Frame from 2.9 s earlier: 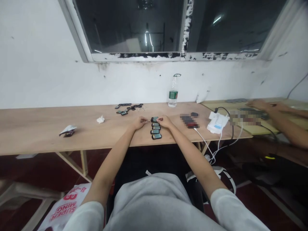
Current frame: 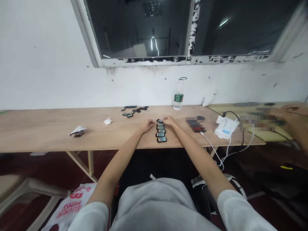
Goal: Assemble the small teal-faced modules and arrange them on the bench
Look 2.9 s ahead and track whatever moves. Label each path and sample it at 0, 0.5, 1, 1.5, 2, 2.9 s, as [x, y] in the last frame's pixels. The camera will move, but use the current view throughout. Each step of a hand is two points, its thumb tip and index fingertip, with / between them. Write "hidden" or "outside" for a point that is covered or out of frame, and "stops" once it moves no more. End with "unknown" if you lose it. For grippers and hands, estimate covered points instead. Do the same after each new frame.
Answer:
left hand: [154, 125]/[155, 125] [154, 124]/[155, 122] [157, 118]/[160, 118] [157, 117]/[157, 116] [157, 121]/[156, 117] [160, 122]/[159, 123]
right hand: [161, 121]/[162, 122] [161, 119]/[162, 119] [160, 116]/[161, 116] [159, 116]/[159, 117] [158, 118]/[158, 118] [161, 120]/[161, 121]

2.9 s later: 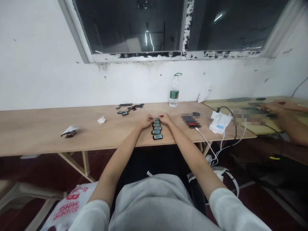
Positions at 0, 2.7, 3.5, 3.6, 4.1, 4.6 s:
right hand: [157, 117]/[157, 118] [144, 123]/[144, 123] [156, 116]/[155, 115] stops

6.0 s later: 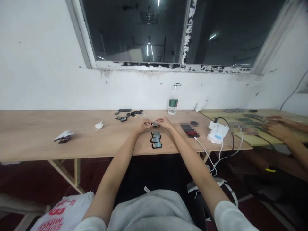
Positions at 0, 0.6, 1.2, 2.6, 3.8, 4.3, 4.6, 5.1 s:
left hand: [153, 126]/[153, 123] [153, 127]/[155, 126] [150, 123]/[150, 124] [148, 133]/[147, 132] [153, 132]/[154, 131] [142, 133]/[142, 129] [145, 134]/[144, 129] [152, 137]/[153, 137]
right hand: [155, 124]/[156, 122] [156, 123]/[157, 123] [157, 125]/[158, 125] [156, 131]/[159, 130] [156, 129]/[157, 128] [161, 132]/[160, 130] [160, 131]/[159, 131] [158, 137]/[159, 137]

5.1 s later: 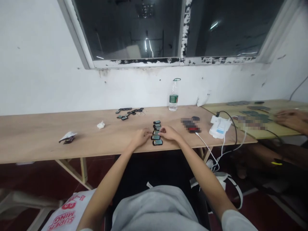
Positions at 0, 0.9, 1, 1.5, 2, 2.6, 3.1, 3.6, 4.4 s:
black module with teal face: [156, 137] [156, 137] [156, 137] [156, 137] [156, 137] [156, 137] [156, 137] [156, 137] [156, 130]
left hand: [152, 134]/[153, 135] [151, 133]/[153, 131] [151, 133]/[153, 131] [151, 132]/[153, 132] [150, 131]/[152, 132] [138, 130]/[139, 132] [140, 133]/[141, 132] [142, 133]/[143, 133] [146, 131]/[147, 124]
right hand: [158, 134]/[160, 133] [155, 129]/[154, 126] [155, 129]/[154, 127] [154, 130]/[154, 128] [153, 130]/[154, 128] [161, 132]/[161, 131] [159, 134]/[157, 133] [156, 138]/[158, 138] [156, 127]/[157, 127]

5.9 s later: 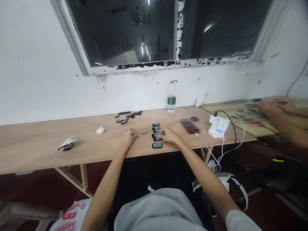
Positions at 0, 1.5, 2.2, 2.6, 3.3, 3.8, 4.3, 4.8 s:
black module with teal face: [157, 145] [155, 136] [157, 135] [159, 140] [159, 143] stops
left hand: [139, 134]/[139, 135] [152, 140]/[155, 135] [154, 139]/[156, 137] [145, 137]/[145, 137] [138, 135]/[137, 130] [135, 132]/[135, 130] [141, 136]/[141, 133] [141, 136]/[141, 135]
right hand: [158, 136]/[160, 137] [156, 136]/[154, 133] [155, 135]/[157, 132] [160, 142]/[160, 138] [162, 148]/[161, 144] [163, 137]/[162, 137] [165, 135]/[165, 136] [164, 133]/[163, 134]

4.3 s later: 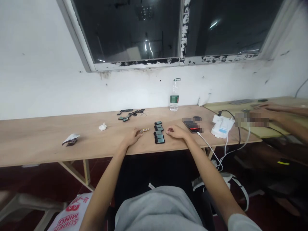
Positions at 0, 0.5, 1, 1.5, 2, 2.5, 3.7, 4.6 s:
black module with teal face: [160, 141] [160, 141] [160, 141] [161, 141] [158, 131] [158, 130] [154, 129] [154, 130]
left hand: [143, 134]/[143, 131] [142, 134]/[143, 133] [145, 137]/[147, 138] [155, 140]/[156, 142] [155, 134]/[157, 134] [144, 136]/[146, 136] [154, 132]/[155, 128] [154, 133]/[156, 130]
right hand: [167, 133]/[167, 134] [166, 131]/[164, 132] [158, 142]/[165, 140] [160, 141]/[161, 139] [157, 130]/[159, 130] [158, 128]/[160, 128] [157, 126]/[155, 126] [155, 128]/[154, 126]

